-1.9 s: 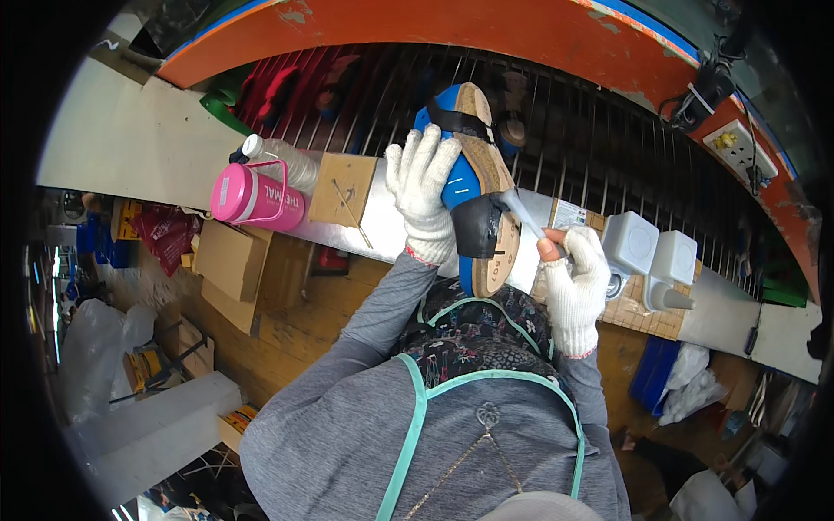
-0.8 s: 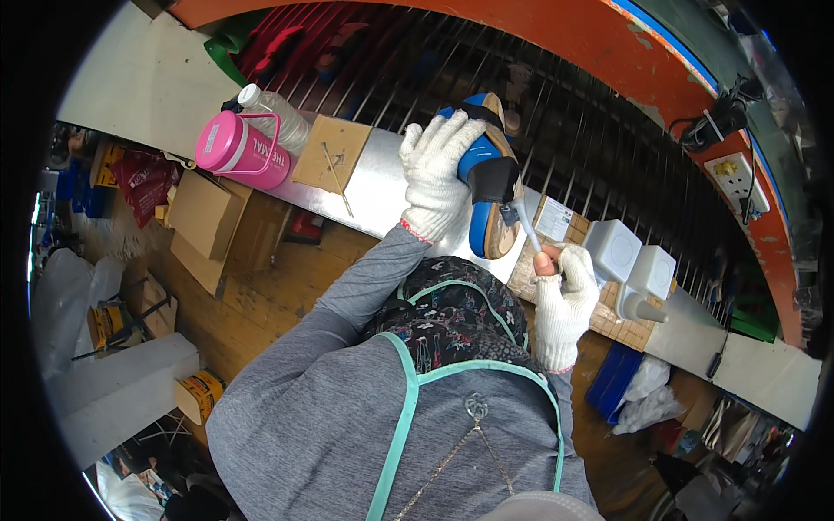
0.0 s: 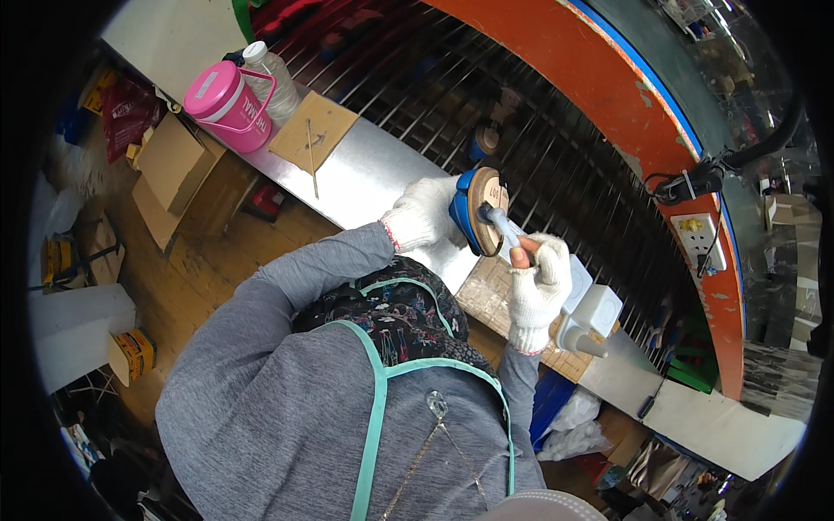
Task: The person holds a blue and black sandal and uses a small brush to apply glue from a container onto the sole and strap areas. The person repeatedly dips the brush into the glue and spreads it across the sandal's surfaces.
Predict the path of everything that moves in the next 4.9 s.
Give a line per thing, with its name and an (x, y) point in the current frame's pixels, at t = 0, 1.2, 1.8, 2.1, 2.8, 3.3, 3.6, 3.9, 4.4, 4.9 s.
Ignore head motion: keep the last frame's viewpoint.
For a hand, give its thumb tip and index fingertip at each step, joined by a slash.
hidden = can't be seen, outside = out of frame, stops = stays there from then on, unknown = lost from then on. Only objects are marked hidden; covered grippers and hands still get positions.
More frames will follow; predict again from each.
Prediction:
blue and black sandal: (478, 211) (484, 247) (420, 200) (415, 205) (403, 202) (480, 230) (497, 242) (483, 237) (481, 227) (484, 227)
small white glue brush: (506, 229) (542, 314) (501, 333) (502, 335) (522, 329) (542, 290) (528, 259) (536, 222) (533, 213) (532, 223)
left hand: (463, 234)/(471, 194) (460, 290)/(484, 266) (426, 153)/(476, 191) (413, 157)/(462, 194) (388, 155)/(440, 189) (487, 182)/(491, 196) (505, 215)/(509, 214) (495, 229)/(494, 204) (494, 204)/(496, 200) (491, 168)/(508, 189)
right hand: (508, 250)/(517, 241) (536, 323)/(538, 322) (493, 345)/(490, 345) (489, 346)/(487, 343) (522, 343)/(517, 342) (539, 313)/(548, 310) (529, 283)/(537, 276) (539, 252)/(548, 245) (542, 236)/(556, 227) (533, 251)/(541, 248)

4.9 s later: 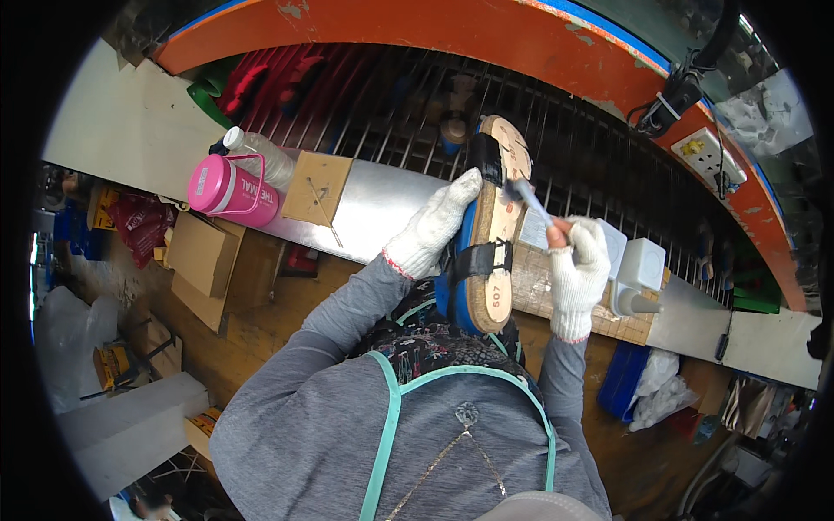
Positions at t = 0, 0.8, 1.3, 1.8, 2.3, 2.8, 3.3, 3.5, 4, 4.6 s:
blue and black sandal: (487, 225) (470, 224) (458, 204) (465, 207) (443, 206) (447, 206) (457, 226) (467, 238) (483, 282) (478, 273)
small white glue brush: (536, 204) (510, 207) (495, 241) (508, 202) (505, 264) (498, 239) (506, 249) (506, 245) (490, 244) (509, 240)
left hand: (469, 168)/(500, 179) (463, 182)/(478, 186) (444, 156)/(463, 158) (444, 156)/(462, 159) (430, 161)/(435, 160) (437, 162)/(442, 160) (450, 157)/(465, 180) (471, 191)/(480, 191) (480, 235)/(533, 267) (477, 205)/(530, 229)
right hand: (545, 231)/(553, 225) (527, 233)/(538, 223) (511, 260)/(522, 248) (520, 231)/(525, 223) (523, 282)/(528, 273) (518, 259)/(526, 252) (522, 263)/(526, 246) (522, 256)/(525, 236) (509, 242)/(506, 222) (536, 231)/(538, 215)

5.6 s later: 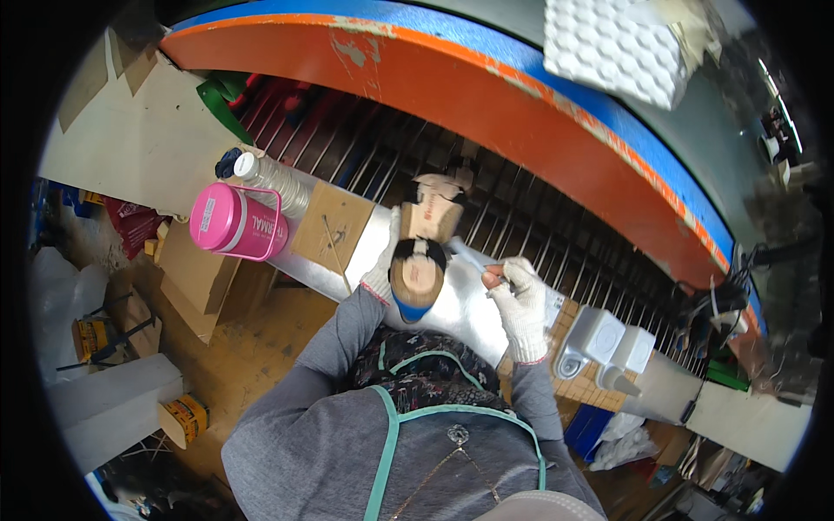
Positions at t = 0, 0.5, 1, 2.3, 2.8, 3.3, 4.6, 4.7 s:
blue and black sandal: (424, 245) (381, 145) hidden hidden hidden (365, 130) stops
blue and black sandal: (463, 167) (463, 167) hidden (493, 266) (488, 295) (555, 360) (544, 366) (543, 366)
small white glue brush: (469, 258) (487, 201) hidden (563, 371) (562, 378) (621, 379) (608, 346) (607, 348)
left hand: (392, 211)/(434, 218) (360, 132)/(383, 135) (332, 139)/(346, 138) (473, 320)/(482, 230) (517, 329)/(517, 274) (565, 351)/(579, 332) (532, 355)/(550, 370) (532, 354)/(551, 368)
right hand: (488, 275)/(491, 273) (476, 216)/(481, 222) (433, 178)/(448, 169) (556, 388)/(561, 389) (561, 392)/(556, 391) (619, 406)/(630, 407) (613, 371)/(628, 367) (612, 371)/(627, 367)

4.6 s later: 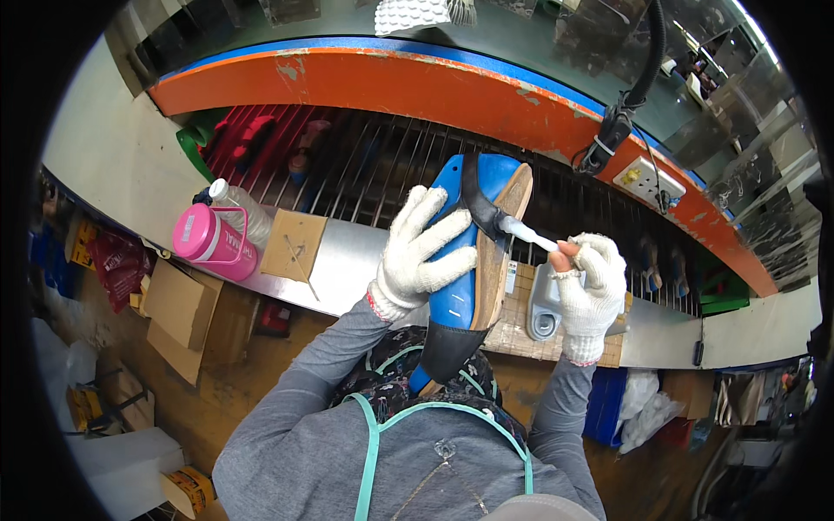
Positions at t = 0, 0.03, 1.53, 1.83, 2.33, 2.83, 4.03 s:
blue and black sandal: (472, 267) (471, 268) (453, 246) (452, 244) (450, 249) (455, 246) (439, 241)
small white glue brush: (530, 236) (530, 237) (506, 227) (499, 239) (489, 280) (504, 252) (481, 285)
left hand: (459, 265)/(471, 259) (459, 264)/(471, 258) (442, 244)/(456, 235) (442, 242)/(452, 228) (448, 242)/(451, 222) (456, 234)/(455, 211) (433, 228)/(429, 197)
right hand: (549, 260)/(562, 250) (548, 261)/(561, 250) (531, 254)/(545, 243) (521, 261)/(533, 255) (506, 298)/(513, 291) (513, 283)/(516, 280) (489, 305)/(499, 299)

